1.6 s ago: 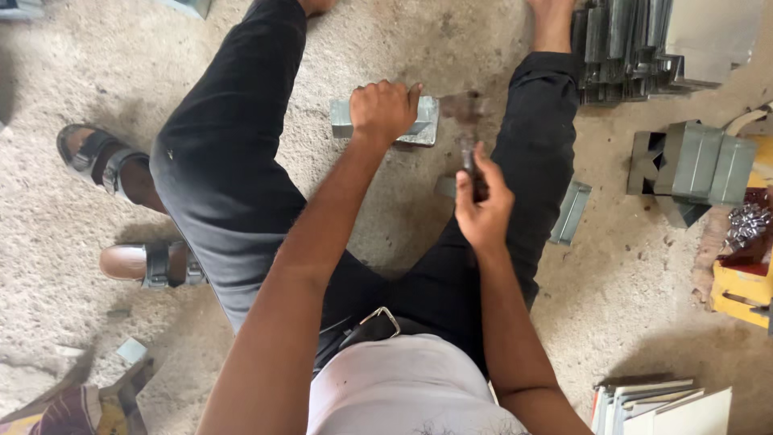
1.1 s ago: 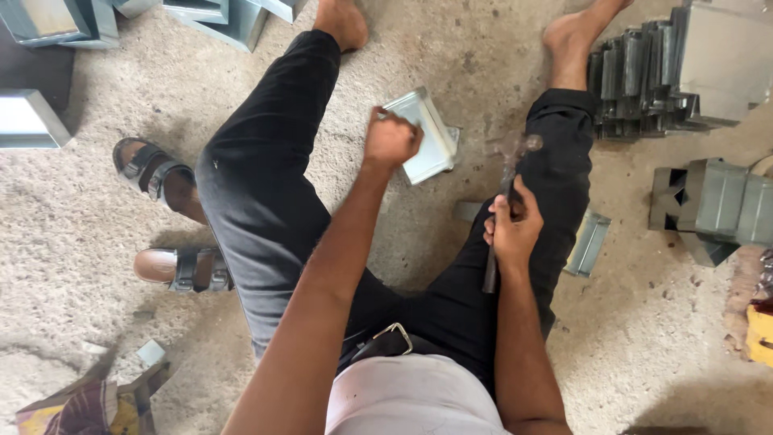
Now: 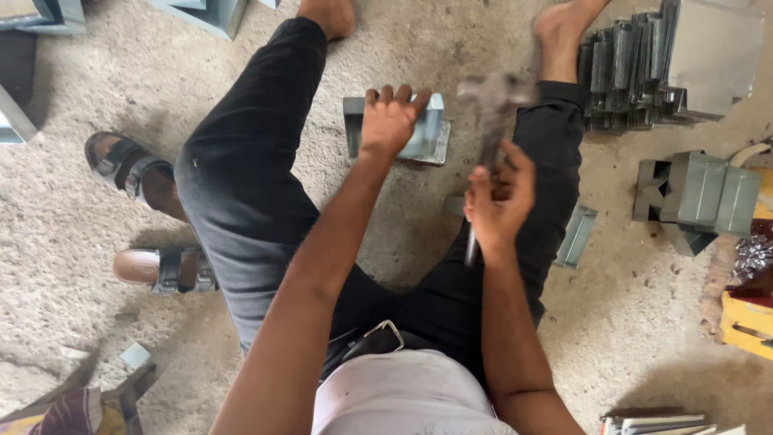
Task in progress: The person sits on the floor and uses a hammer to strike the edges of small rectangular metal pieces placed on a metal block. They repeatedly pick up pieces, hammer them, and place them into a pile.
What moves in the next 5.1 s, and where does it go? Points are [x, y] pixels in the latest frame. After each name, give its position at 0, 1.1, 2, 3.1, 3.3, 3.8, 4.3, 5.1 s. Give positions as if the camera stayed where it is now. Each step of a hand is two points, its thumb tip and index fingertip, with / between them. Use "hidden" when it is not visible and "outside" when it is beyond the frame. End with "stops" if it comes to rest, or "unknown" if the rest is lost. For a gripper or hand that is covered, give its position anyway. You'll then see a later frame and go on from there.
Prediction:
ball-peen hammer: [488, 155] [493, 120] [438, 141] [531, 129] [489, 136] [480, 149] [478, 163] [464, 164]
small sheet-metal tray: [393, 124] [396, 117] [439, 111] [399, 120] [395, 120] [392, 124] [388, 124] [391, 110]
left hand: [406, 109]/[424, 94] [413, 104]/[414, 98] [410, 131]/[408, 111] [416, 110]/[420, 98] [411, 111]/[413, 99] [409, 113]/[412, 101] [389, 98]/[401, 66] [419, 145]/[410, 135]
right hand: [478, 169]/[500, 144] [484, 140]/[500, 117] [428, 162]/[444, 128] [509, 163]/[544, 128] [473, 147]/[491, 117] [473, 154]/[483, 133] [470, 172]/[481, 154] [454, 176]/[463, 161]

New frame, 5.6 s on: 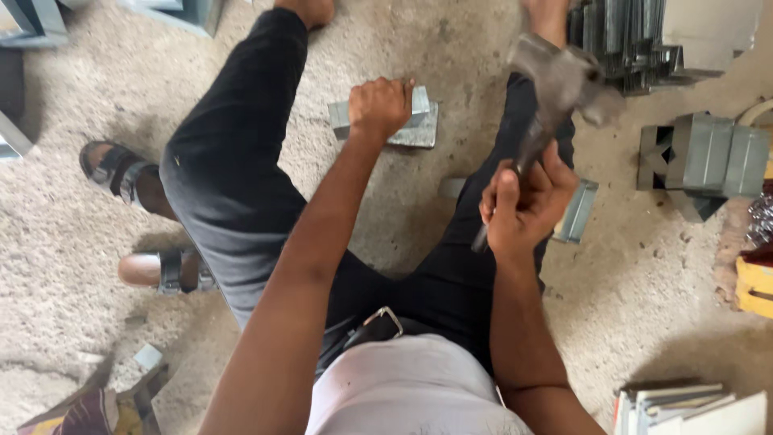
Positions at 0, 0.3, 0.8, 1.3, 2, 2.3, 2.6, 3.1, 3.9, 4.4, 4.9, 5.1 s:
ball-peen hammer: [534, 139] [456, 137] [484, 135] [463, 168] [441, 171] [448, 173] [445, 130] [443, 138] [447, 177] [466, 175] [443, 173] [443, 173]
small sheet-metal tray: [379, 114] [377, 113] [379, 114] [370, 87] [379, 113] [384, 114] [387, 94] [383, 108] outside hidden hidden hidden
left hand: [412, 81]/[395, 96] [411, 83]/[395, 98] [410, 84]/[395, 102] [407, 103]/[399, 95] [354, 107]/[349, 94] [360, 102]/[354, 91] [373, 98]/[364, 85] [361, 107]/[348, 87] [271, 2]/outside [211, 23]/[214, 11] [278, 80]/[282, 78] [278, 84]/[281, 82]
right hand: [507, 177]/[551, 149] [448, 153]/[462, 129] [476, 163]/[488, 143] [456, 163]/[472, 148] [433, 167]/[439, 158] [437, 159]/[442, 160] [453, 121]/[459, 123] [430, 125]/[433, 133] [443, 174]/[440, 154] [487, 174]/[473, 156] [566, 198]/[598, 190] [595, 178]/[651, 168]

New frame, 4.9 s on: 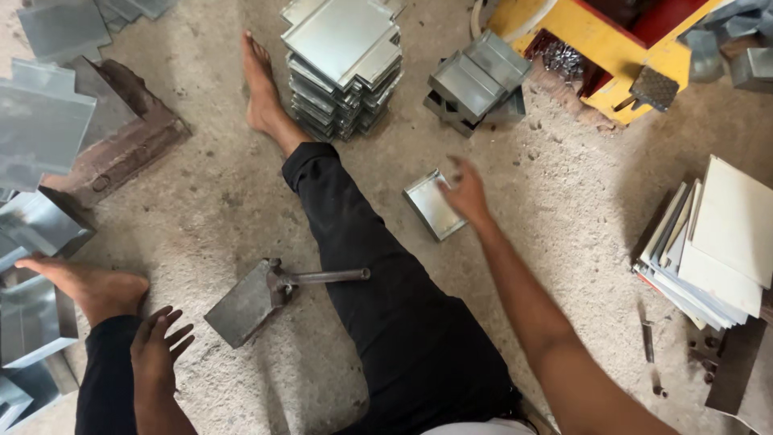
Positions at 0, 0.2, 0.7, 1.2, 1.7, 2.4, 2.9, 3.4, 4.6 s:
small sheet-metal box: [496, 60] [496, 60] [510, 65] [506, 139] [439, 204] [441, 204] [451, 204] [507, 223] [506, 216]
bunch of folded metal trays: [473, 80] [473, 80] [478, 73] [469, 139] [412, 210] [396, 212] stops
bunch of folded metal trays: hidden hidden hidden [479, 100] [479, 100] [479, 100] [479, 100] [479, 100] [420, 195]
left hand: [161, 319]/[169, 309] [164, 321]/[170, 312] [186, 344]/[184, 336] [195, 339]/[190, 328] [205, 337]/[200, 324] [204, 349]/[198, 334] [206, 352]/[201, 336] [201, 346]/[196, 332] [182, 353]/[178, 339]
right hand: [434, 184]/[450, 156] [447, 145]/[473, 103] [463, 123]/[492, 66] [459, 186]/[493, 155] [392, 251]/[415, 227] [420, 237]/[426, 218] [421, 236]/[428, 230] [495, 231]/[496, 222] [426, 212]/[434, 212]

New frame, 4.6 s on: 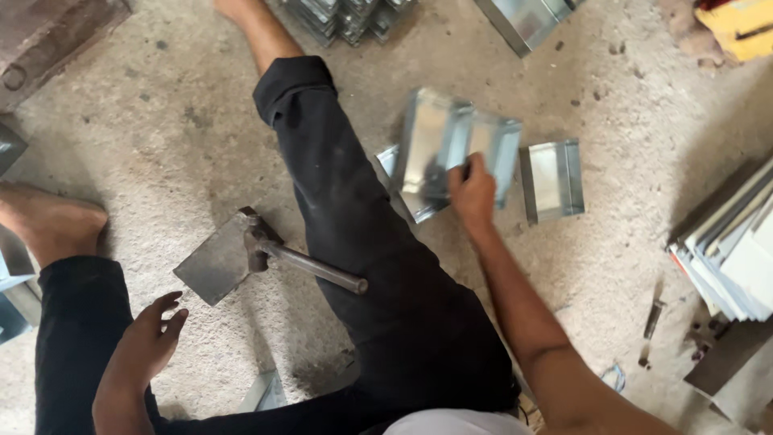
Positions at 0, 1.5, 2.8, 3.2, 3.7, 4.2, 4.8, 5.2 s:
ball-peen hammer: [297, 259] [297, 259] [297, 259] [297, 259] [297, 259] [297, 259] [297, 259] [339, 221]
small sheet-metal tray: hidden hidden [542, 99] [288, 256] [250, 232] [265, 220] [252, 226] [264, 241]
small sheet-metal box: [552, 180] [552, 180] hidden hidden [498, 156] [306, 98] hidden hidden
bunch of folded metal trays: [457, 150] [438, 161] hidden hidden hidden hidden hidden hidden
bunch of folded metal trays: [527, 17] [507, 111] [466, 200] stops
left hand: [183, 311]/[178, 294] [180, 303]/[171, 287] [210, 303]/[201, 278] [261, 316]/[227, 256] [202, 249]/[198, 239] [201, 225]/[206, 223] [215, 215]/[190, 197] [259, 204]/[249, 200]
right hand: [457, 163]/[466, 164] [468, 174]/[524, 119] [530, 148]/[540, 143] [331, 322]/[315, 315] [511, 145]/[522, 120] [327, 39]/[318, 24] [283, 197]/[274, 145] [331, 194]/[330, 183]

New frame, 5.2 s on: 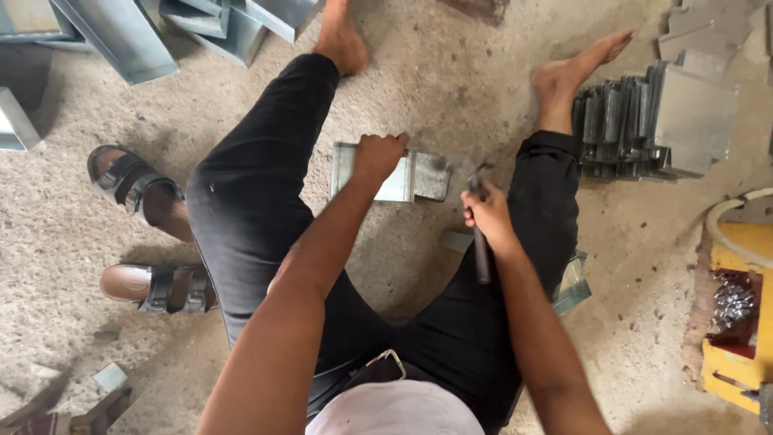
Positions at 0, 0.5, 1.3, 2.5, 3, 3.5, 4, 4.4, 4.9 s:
ball-peen hammer: [476, 215] [462, 186] [534, 171] [421, 199] [421, 200] [488, 197] [477, 208] [545, 206] [436, 198]
small sheet-metal tray: [373, 173] [379, 175] [408, 146] [447, 152] [447, 151] [407, 160] [409, 151] [443, 145] [438, 144]
left hand: [404, 151]/[399, 142] [399, 149]/[407, 141] [430, 143]/[429, 134] [420, 167]/[415, 147] [419, 167]/[414, 149] [396, 152]/[386, 123] [428, 172]/[433, 157] [411, 134]/[415, 142] [397, 142]/[405, 137]
right hand: [463, 196]/[465, 190] [447, 191]/[471, 163] [502, 186]/[546, 157] [433, 204]/[440, 169] [424, 204]/[431, 168] [478, 198]/[499, 168] [468, 200]/[484, 177] [514, 227]/[560, 203] [434, 213]/[444, 182]

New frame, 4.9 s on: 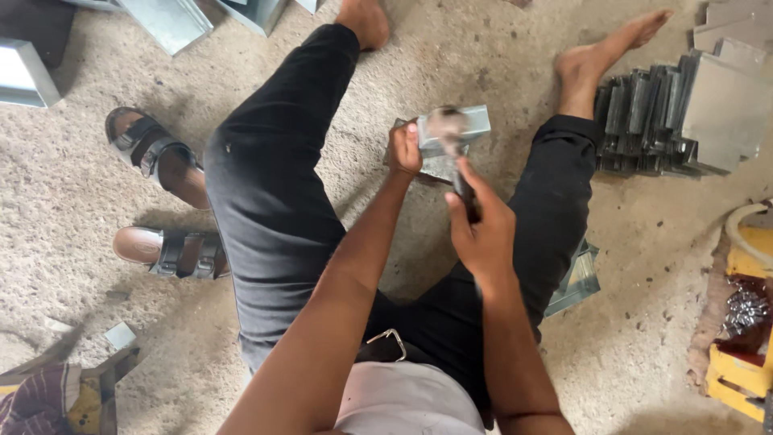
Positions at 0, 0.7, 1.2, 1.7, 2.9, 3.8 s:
ball-peen hammer: [459, 175] [472, 178] [466, 164] [482, 164] [506, 144] [554, 149]
small sheet-metal tray: [453, 127] [411, 126] [413, 146] [400, 124] [417, 129] [460, 122]
left hand: [412, 122]/[420, 118] [437, 146]/[433, 135] [448, 156]/[434, 97] [425, 136]/[436, 122] [440, 121]/[440, 114] [428, 136]/[429, 110]
right hand: [452, 193]/[464, 162] [464, 178]/[487, 155] [462, 165]/[487, 142] [474, 166]/[495, 146] [495, 155]/[509, 136] [517, 195]/[564, 161]

